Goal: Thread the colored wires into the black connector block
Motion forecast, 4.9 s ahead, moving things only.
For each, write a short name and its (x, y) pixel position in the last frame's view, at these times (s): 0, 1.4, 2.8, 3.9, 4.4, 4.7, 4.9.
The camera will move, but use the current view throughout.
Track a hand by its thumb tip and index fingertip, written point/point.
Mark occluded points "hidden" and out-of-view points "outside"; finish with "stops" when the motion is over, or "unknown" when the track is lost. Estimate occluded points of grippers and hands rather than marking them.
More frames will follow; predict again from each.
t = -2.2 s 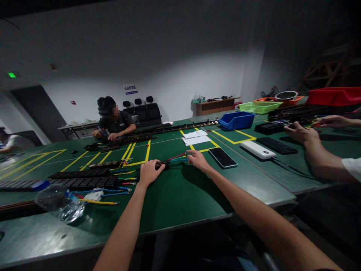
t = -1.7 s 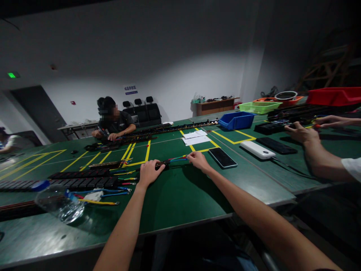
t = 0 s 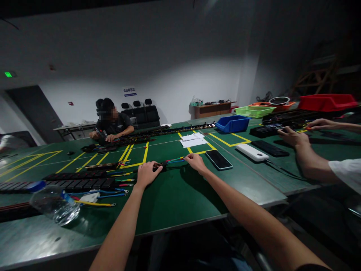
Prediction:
left hand: (162, 166)/(158, 165) (175, 162)/(176, 163) (175, 164)/(176, 163) (173, 165)/(174, 163) (173, 165)/(174, 162) (171, 164)/(171, 161) (169, 163)/(169, 163)
right hand: (186, 158)/(185, 160) (186, 158)/(185, 158) (187, 158)/(186, 161) (191, 161)/(187, 162) (190, 161)/(185, 159) (190, 165)/(184, 161) (188, 164)/(183, 159)

